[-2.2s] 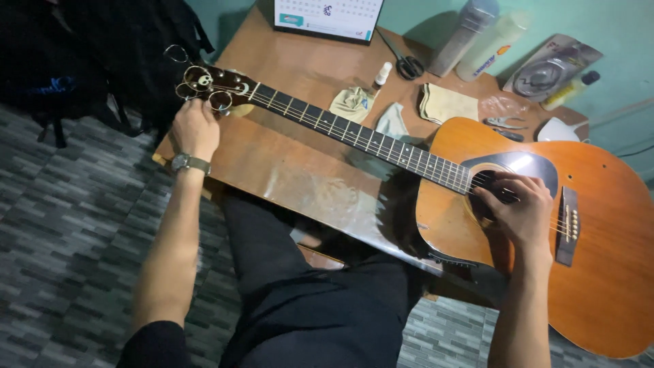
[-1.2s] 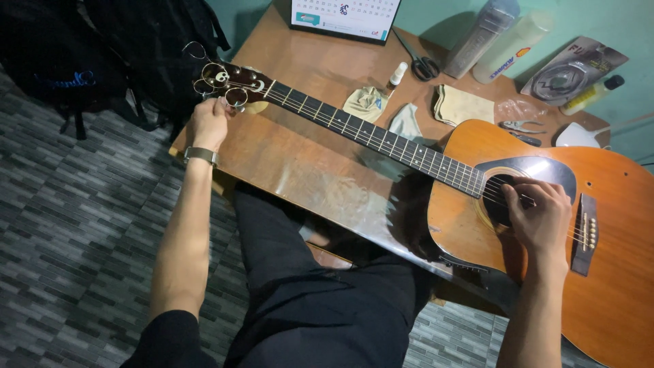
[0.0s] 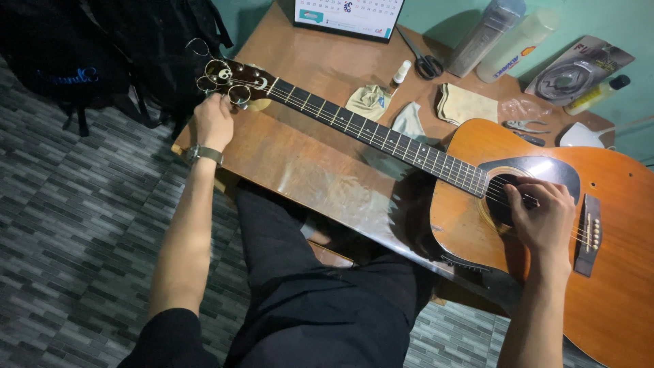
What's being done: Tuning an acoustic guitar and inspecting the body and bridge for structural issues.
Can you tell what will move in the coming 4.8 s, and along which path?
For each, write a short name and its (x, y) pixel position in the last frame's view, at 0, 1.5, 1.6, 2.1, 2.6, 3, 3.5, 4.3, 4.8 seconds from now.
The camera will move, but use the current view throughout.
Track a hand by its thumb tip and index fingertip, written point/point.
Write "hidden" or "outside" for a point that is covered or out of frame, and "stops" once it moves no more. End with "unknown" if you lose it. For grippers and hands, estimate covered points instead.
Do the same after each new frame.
left hand: (224, 97)/(228, 108) (222, 94)/(237, 107) (223, 94)/(236, 107) (205, 93)/(208, 97) (205, 90)/(216, 104) (204, 88)/(218, 100) (206, 91)/(211, 95) (205, 88)/(216, 101) (205, 90)/(211, 95)

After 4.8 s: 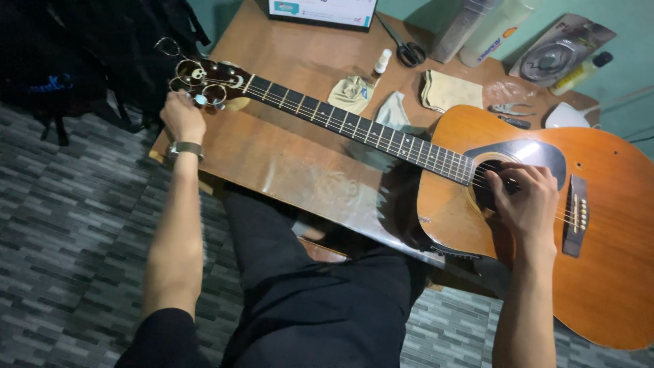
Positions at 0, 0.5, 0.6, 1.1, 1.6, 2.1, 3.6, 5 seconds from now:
right hand: (487, 175)/(497, 174) (482, 175)/(497, 173) (482, 175)/(496, 173) (496, 170)/(502, 175) (495, 169)/(502, 170) (491, 171)/(500, 175) (458, 171)/(443, 155) (423, 170)/(406, 151)

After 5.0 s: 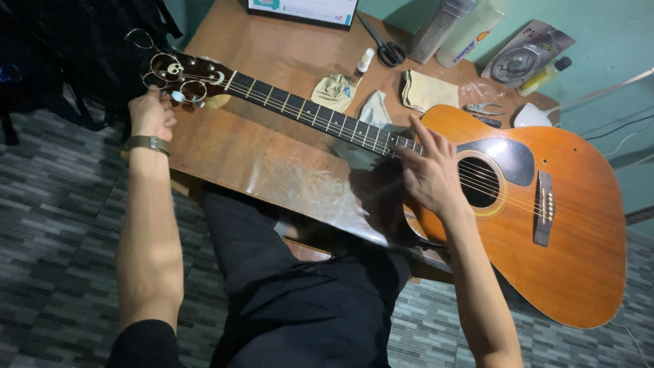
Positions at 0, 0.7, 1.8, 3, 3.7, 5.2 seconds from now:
right hand: (409, 169)/(393, 151) (423, 181)/(418, 156) (419, 175)/(423, 146) (392, 174)/(401, 150) (413, 174)/(427, 152) (410, 187)/(426, 153)

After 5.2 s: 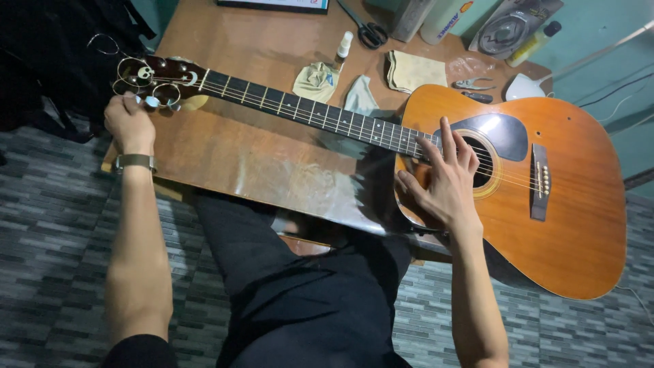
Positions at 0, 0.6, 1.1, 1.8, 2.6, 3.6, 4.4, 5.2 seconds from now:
left hand: (126, 94)/(140, 101) (126, 92)/(141, 104) (131, 95)/(137, 98) (141, 98)/(132, 99) (136, 96)/(142, 101) (128, 93)/(145, 100) (132, 93)/(147, 100) (130, 99)/(161, 108)
right hand: (400, 173)/(413, 136) (377, 170)/(392, 139) (362, 165)/(374, 132) (393, 173)/(407, 144) (306, 159)/(321, 118) (445, 151)/(450, 139) (459, 136)/(461, 136) (452, 143)/(447, 144)

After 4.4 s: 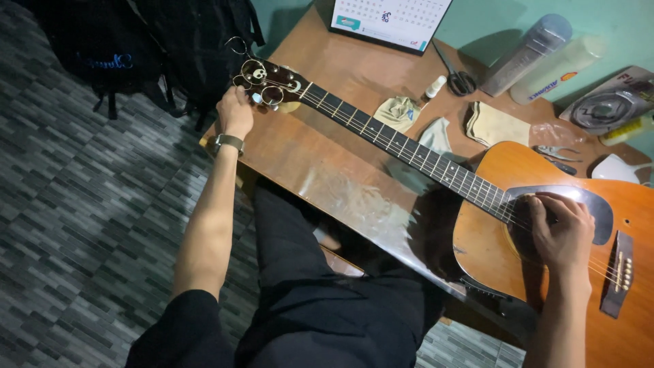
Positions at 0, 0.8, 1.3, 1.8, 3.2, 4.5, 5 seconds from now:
left hand: (238, 88)/(247, 96) (240, 93)/(259, 105) (257, 101)/(267, 109) (260, 102)/(270, 109) (340, 112)/(313, 112) (315, 109)/(308, 114) (379, 130)/(368, 115)
right hand: (530, 200)/(532, 200) (523, 204)/(516, 204) (521, 207)/(518, 200) (522, 207)/(519, 200) (521, 205)/(520, 197) (512, 220)/(531, 198) (606, 250)/(627, 241)

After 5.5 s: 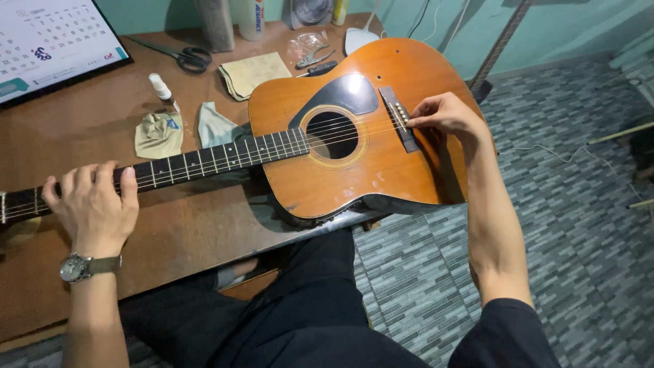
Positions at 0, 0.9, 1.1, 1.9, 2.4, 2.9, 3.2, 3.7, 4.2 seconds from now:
orange acoustic guitar: (307, 140) (307, 140) (307, 140) (307, 140) (307, 140) (307, 140) (307, 140) (301, 144) (325, 121)
left hand: (129, 170)/(116, 168) (131, 169)/(118, 170) (131, 170)/(115, 168) (118, 174)/(107, 174) (91, 187)/(53, 174) (145, 244)/(159, 254) (98, 194)/(112, 188) (76, 204)/(66, 184) (59, 192)/(52, 168)
right hand: (409, 126)/(413, 123) (409, 115)/(409, 119) (399, 115)/(411, 120) (361, 101)/(371, 91) (372, 94)/(393, 102) (199, 188)/(202, 144) (194, 211)/(195, 160) (330, 232)/(318, 158) (370, 215)/(346, 141)

